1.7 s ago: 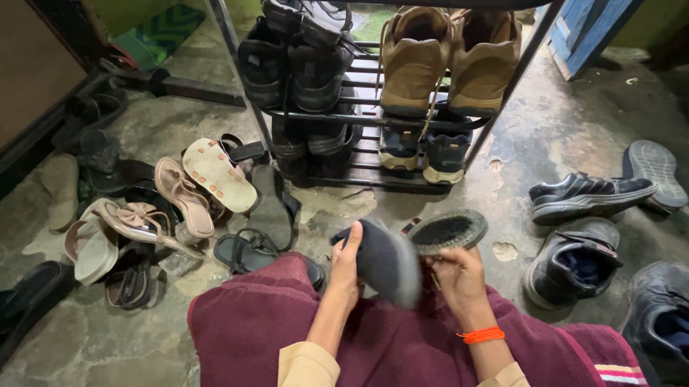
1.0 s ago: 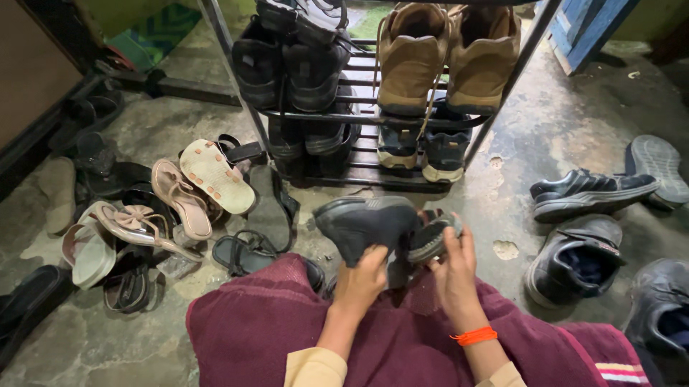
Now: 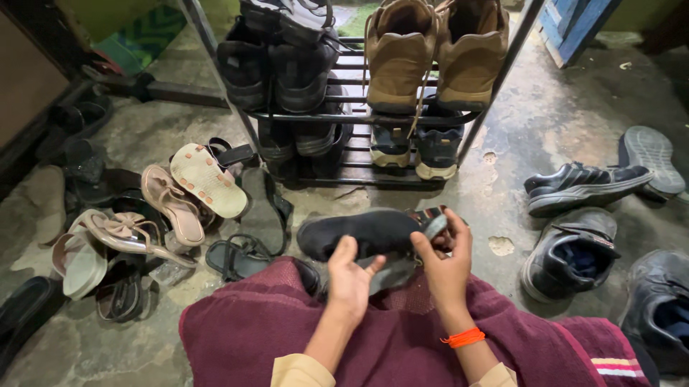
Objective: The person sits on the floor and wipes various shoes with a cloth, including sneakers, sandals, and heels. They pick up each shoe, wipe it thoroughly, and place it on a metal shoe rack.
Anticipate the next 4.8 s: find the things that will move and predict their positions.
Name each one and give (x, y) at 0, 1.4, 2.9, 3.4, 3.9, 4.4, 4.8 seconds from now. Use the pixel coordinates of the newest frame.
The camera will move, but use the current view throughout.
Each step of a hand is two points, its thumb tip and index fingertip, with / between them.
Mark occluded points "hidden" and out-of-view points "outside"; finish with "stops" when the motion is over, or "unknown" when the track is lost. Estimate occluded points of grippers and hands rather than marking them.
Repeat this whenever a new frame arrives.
black lace-up sneaker with grey sole: (358, 234) (363, 245) (370, 248) (378, 247) (366, 255) (369, 247) (364, 248)
grey-green oval scrub brush: (433, 228) (387, 229) (413, 231) (425, 231) (399, 244) (402, 245) (420, 254)
left hand: (347, 238)/(355, 238) (355, 240)/(385, 243) (353, 240)/(377, 237) (368, 242)/(391, 239) (350, 236)/(381, 234) (339, 235)/(372, 229) (341, 278)/(340, 263)
right hand: (418, 238)/(446, 215) (379, 262)/(391, 228) (401, 245)/(419, 221) (412, 242)/(431, 219) (388, 266)/(399, 237) (391, 264)/(407, 239) (408, 256)/(421, 243)

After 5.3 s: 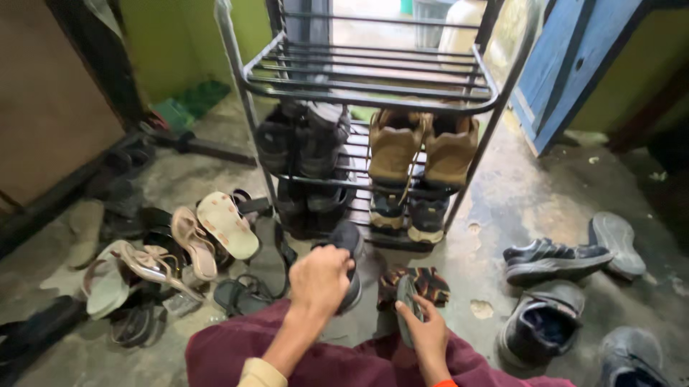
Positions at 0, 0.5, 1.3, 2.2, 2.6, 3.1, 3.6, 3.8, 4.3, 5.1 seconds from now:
black lace-up sneaker with grey sole: (346, 256) (372, 134) (411, 89) (405, 99) (417, 102) (412, 97) (416, 106) stops
grey-green oval scrub brush: (407, 305) (414, 310) (414, 308) (411, 305) (413, 307) (408, 311) (409, 310) (417, 299) (444, 294) (450, 283)
dark running shoe with white stripes: (556, 261) (556, 261) (556, 261) (556, 261) (556, 261) (556, 261) (556, 261) (556, 261) (556, 261) (567, 250)
left hand: (350, 262)/(346, 264) (376, 161)/(380, 153) (416, 120)/(391, 91) (422, 143)/(381, 112) (429, 147)/(407, 120) (436, 144)/(402, 129) (399, 174)/(375, 158) (417, 222)/(408, 212) (460, 264)/(448, 243) (569, 254)/(594, 234)
right hand: (400, 306)/(415, 298) (404, 308)/(423, 303) (404, 303)/(422, 300) (402, 309)/(419, 307) (398, 296)/(417, 294) (395, 310)/(414, 306) (399, 311)/(418, 306) (411, 303)/(427, 301) (446, 286)/(459, 269) (585, 232)/(621, 212)

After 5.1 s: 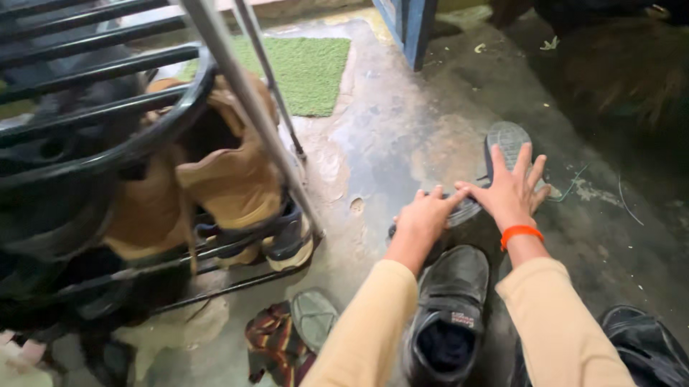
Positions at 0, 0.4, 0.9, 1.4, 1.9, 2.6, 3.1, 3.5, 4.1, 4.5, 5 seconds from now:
black lace-up sneaker with grey sole: (508, 154) (517, 161) (479, 165) (240, 325) (200, 347) (193, 358) outside outside (225, 348) (242, 358) outside
grey-green oval scrub brush: (314, 319) (314, 319) (314, 319) (314, 319) (305, 325) (312, 316) (304, 351) outside outside outside outside
dark running shoe with white stripes: (447, 213) (461, 217) (443, 231) (452, 251) stops
left hand: (445, 228)/(467, 192) (445, 228)/(466, 196) (456, 251)/(447, 216) (210, 349)/(230, 344) (187, 377)/(173, 349) outside/(214, 385) outside outside outside/(219, 385) outside outside
right hand: (459, 188)/(495, 147) (500, 184)/(547, 164) (473, 194)/(511, 168) (273, 353)/(268, 346) (303, 374)/(307, 341) (296, 350)/(317, 318) outside/(286, 357) outside/(278, 373) outside outside outside

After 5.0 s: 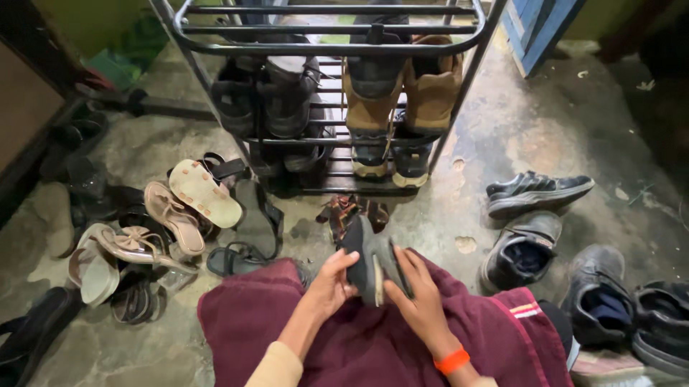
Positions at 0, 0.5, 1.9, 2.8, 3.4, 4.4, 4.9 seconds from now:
black lace-up sneaker with grey sole: (363, 258) (425, 188) (392, 182) (440, 120) (425, 157) (421, 155) (441, 139)
grey-green oval scrub brush: (392, 269) (470, 205) (493, 121) (451, 248) (558, 129) (530, 132) (486, 196)
left hand: (354, 254)/(363, 248) (427, 284)/(411, 233) (321, 160)/(407, 148) (410, 255)/(402, 258) (416, 253)/(399, 266) (409, 250)/(387, 264) (413, 234)/(391, 257)
right hand: (387, 285)/(399, 250) (456, 228)/(479, 193) (479, 183)/(524, 114) (424, 272)/(457, 219) (482, 165)/(538, 108) (473, 163)/(515, 111) (459, 228)/(495, 180)

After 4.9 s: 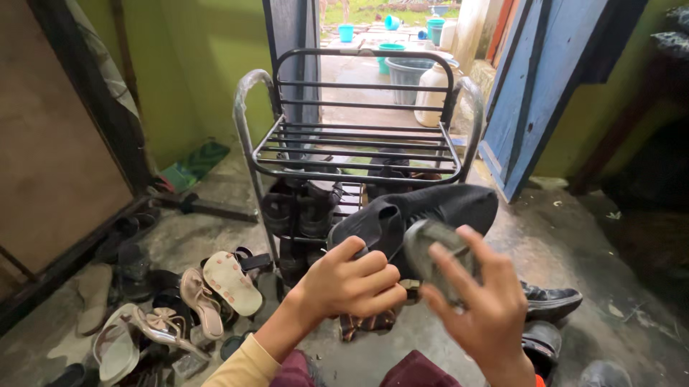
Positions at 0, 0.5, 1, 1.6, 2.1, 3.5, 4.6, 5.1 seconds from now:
black lace-up sneaker with grey sole: (409, 223) (431, 209) (372, 212) (394, 247) (364, 247) (353, 246) (303, 343) (307, 330)
grey-green oval scrub brush: (439, 258) (431, 285) (402, 310) (399, 282) (413, 228) (417, 250) (334, 290) (326, 316)
left hand: (396, 279)/(382, 290) (394, 267)/(372, 273) (317, 202)/(370, 198) (356, 248)/(376, 253) (355, 287)/(368, 279) (337, 247)/(350, 259) (321, 309)/(316, 299) (324, 344)/(315, 322)
right hand: (426, 280)/(441, 247) (415, 302)/(435, 271) (377, 341)/(375, 317) (381, 316)/(388, 283) (386, 266)/(409, 229) (425, 289)/(430, 238) (336, 297)/(339, 282) (325, 320)/(330, 310)

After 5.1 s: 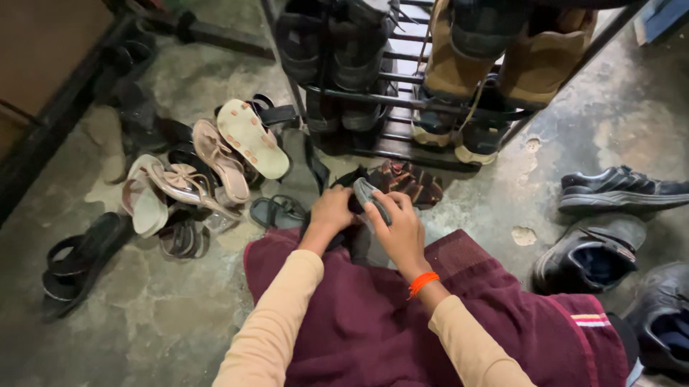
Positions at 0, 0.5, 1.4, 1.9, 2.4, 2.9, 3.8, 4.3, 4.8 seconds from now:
black lace-up sneaker with grey sole: (342, 204) (351, 205) (573, 133) outside outside (509, 116) (597, 59) (591, 23) (607, 31)
grey-green oval scrub brush: (370, 201) (385, 205) outside hidden outside (587, 142) (611, 189) (589, 133) (631, 125)
left hand: (361, 221)/(352, 195) (363, 183)/(353, 170) (476, 123)/(538, 131) outside/(603, 101) outside/(544, 9) (547, 121)/(510, 139) (646, 79)/(589, 93) (641, 53)/(592, 59) (613, 92)/(625, 53)
right hand: (368, 207)/(375, 194) (382, 214)/(391, 197) outside unknown

